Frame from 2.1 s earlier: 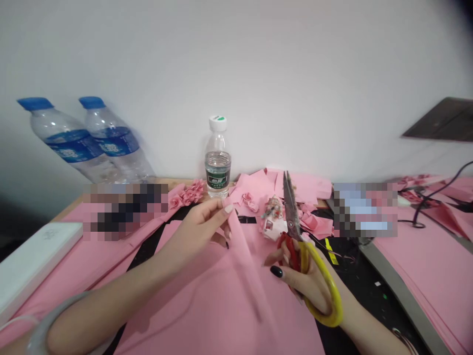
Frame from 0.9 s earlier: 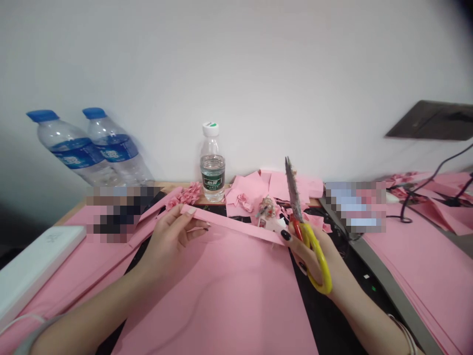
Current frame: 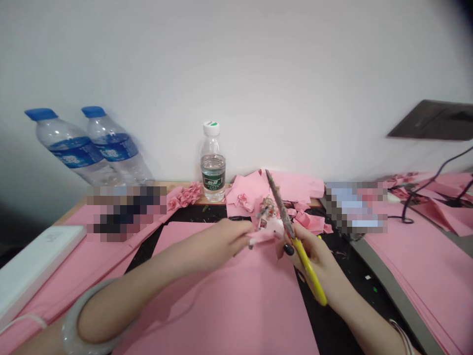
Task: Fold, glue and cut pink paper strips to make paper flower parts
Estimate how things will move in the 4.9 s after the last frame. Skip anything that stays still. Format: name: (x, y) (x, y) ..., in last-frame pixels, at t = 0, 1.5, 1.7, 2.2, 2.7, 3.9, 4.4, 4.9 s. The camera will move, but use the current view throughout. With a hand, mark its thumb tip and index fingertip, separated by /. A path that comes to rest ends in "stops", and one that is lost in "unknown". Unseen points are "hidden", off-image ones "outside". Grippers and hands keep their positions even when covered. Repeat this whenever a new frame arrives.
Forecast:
scissors with yellow and red handles: (293, 237) (280, 248) stops
pink paper strip: (259, 237) (251, 211) (251, 211) (251, 211) (250, 209) (251, 207) (249, 203) (252, 210)
left hand: (253, 239)/(253, 252) (249, 204)/(240, 224) (250, 205)/(242, 226) (253, 208)/(241, 227) (251, 208)/(239, 226) (251, 208)/(238, 225) (251, 203)/(235, 222) (252, 209)/(242, 228)
right hand: (277, 248)/(290, 251) (272, 250)/(287, 262) (272, 251)/(286, 264) (268, 254)/(284, 268) (268, 253)/(284, 268) (271, 261)/(284, 269) (268, 278)/(274, 266) (272, 271)/(280, 268)

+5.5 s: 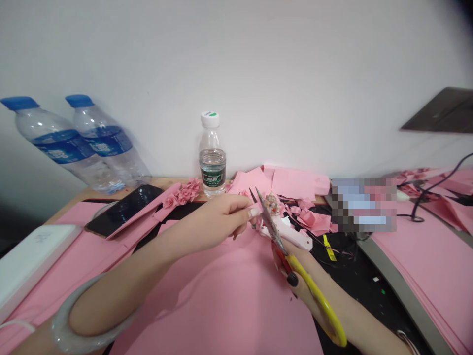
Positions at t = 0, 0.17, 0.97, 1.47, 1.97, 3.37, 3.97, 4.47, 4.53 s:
scissors with yellow and red handles: (284, 252) (284, 252) (284, 253) (284, 253) (285, 253) (317, 198) (312, 206) stops
pink paper strip: (255, 210) (255, 210) (255, 210) (255, 210) (255, 211) (253, 212) (264, 229) (273, 196) (273, 192)
left hand: (258, 209)/(249, 229) (257, 209)/(249, 230) (257, 209)/(248, 228) (259, 209)/(250, 230) (264, 211)/(251, 231) (263, 213)/(239, 232) (267, 231)/(259, 256) (244, 206)/(233, 227) (241, 201)/(227, 222)
right hand: (283, 272)/(287, 274) (283, 273)/(288, 275) (272, 272)/(287, 273) (279, 263)/(286, 275) (274, 253)/(288, 273) (325, 205)/(320, 199) (293, 214)/(285, 210) (306, 180)/(323, 198) (309, 174)/(326, 193)

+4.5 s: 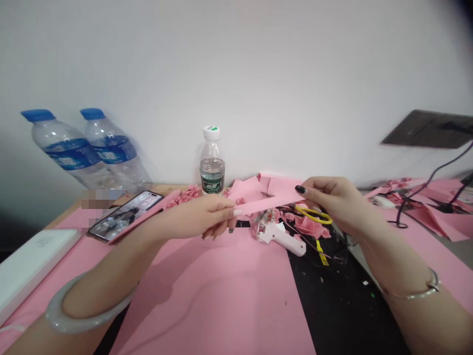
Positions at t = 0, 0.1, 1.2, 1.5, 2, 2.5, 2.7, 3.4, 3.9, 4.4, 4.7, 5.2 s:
pink paper strip: (268, 202) (267, 199) (247, 202) (248, 203) (230, 205) (231, 206) (230, 207) stops
white hot glue gun: (278, 234) (278, 234) (278, 234) (278, 234) (274, 234) (312, 198) (307, 198) (302, 198) (303, 206) stops
small pink paper flower: hidden hidden hidden hidden hidden (258, 233) (258, 233) (258, 233) (258, 233) (262, 215) stops
left hand: (240, 211)/(230, 231) (238, 207)/(225, 227) (226, 214)/(219, 218) (223, 214)/(213, 223) (211, 216)/(202, 226) (214, 222)/(204, 235) (211, 218)/(197, 239) (212, 222)/(211, 231) (217, 245)/(222, 246) (215, 241)/(220, 248) (211, 232)/(221, 229) (221, 256)/(240, 246)
right hand: (296, 188)/(312, 205) (299, 183)/(314, 200) (276, 185)/(288, 198) (279, 187)/(291, 199) (277, 244)/(278, 225) (319, 207)/(314, 191) (314, 202)/(311, 190) (306, 205)/(305, 191) (263, 236)/(252, 228) (245, 235)/(240, 230) (262, 215)/(253, 217) outside/(248, 309)

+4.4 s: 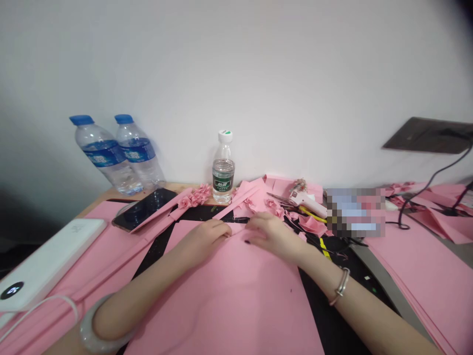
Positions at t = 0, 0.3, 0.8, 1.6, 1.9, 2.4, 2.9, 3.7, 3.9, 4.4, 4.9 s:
pink paper sheet: (236, 286) (236, 286) (236, 286) (236, 286) (236, 286) (242, 286) (301, 211) (258, 254) (258, 284) (244, 290) (241, 286)
left hand: (225, 234)/(230, 241) (223, 225)/(231, 223) (231, 248)/(248, 240) (235, 253)/(241, 226) (234, 250)/(245, 232) (230, 241)/(242, 227) (219, 214)/(209, 185) (210, 203)/(209, 201) (217, 213)/(219, 211) (225, 228)/(228, 229) (231, 230)/(237, 234)
right hand: (253, 230)/(248, 225) (269, 211)/(260, 214) (279, 341)/(257, 293) (273, 244)/(271, 223) (272, 241)/(272, 233) (279, 226)/(278, 235) (377, 189)/(370, 186) (355, 206)/(346, 205) (316, 202)/(308, 190) (263, 220)/(261, 227) (263, 227)/(257, 233)

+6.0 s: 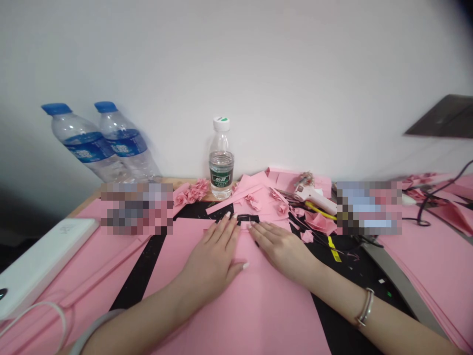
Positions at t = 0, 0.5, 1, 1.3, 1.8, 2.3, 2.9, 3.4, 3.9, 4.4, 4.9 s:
pink paper sheet: (245, 291) (247, 289) (247, 289) (247, 289) (247, 290) (247, 290) (246, 291) (247, 291) (247, 291) (250, 287) (251, 283)
left hand: (244, 259)/(240, 227) (244, 257)/(244, 232) (242, 258)/(232, 230) (241, 258)/(230, 231) (239, 259)/(229, 231) (239, 256)/(229, 231) (237, 256)/(232, 231) (235, 259)/(230, 232) (235, 262)/(227, 234) (245, 259)/(239, 233) (245, 263)/(235, 232)

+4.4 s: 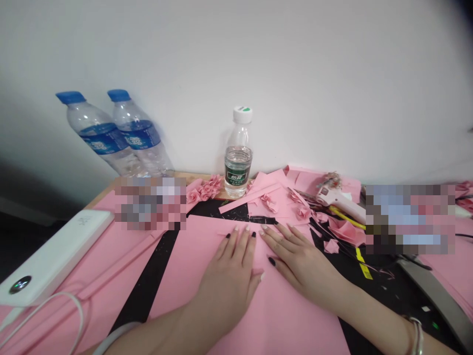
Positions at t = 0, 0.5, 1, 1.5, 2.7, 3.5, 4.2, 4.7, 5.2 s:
pink paper sheet: (266, 298) (267, 293) (267, 290) (268, 287) (268, 290) stops
left hand: (260, 267)/(254, 237) (260, 270)/(249, 234) (259, 270)/(247, 235) (264, 268)/(248, 235) (262, 268)/(247, 237) (261, 266)/(259, 238) (262, 267)/(260, 240) (263, 265)/(263, 242) (264, 268)/(263, 243)
right hand: (275, 256)/(259, 235) (275, 255)/(258, 234) (277, 252)/(260, 235) (280, 241)/(267, 233) (282, 245)/(265, 236) (281, 245)/(261, 235) (279, 245)/(260, 231) stops

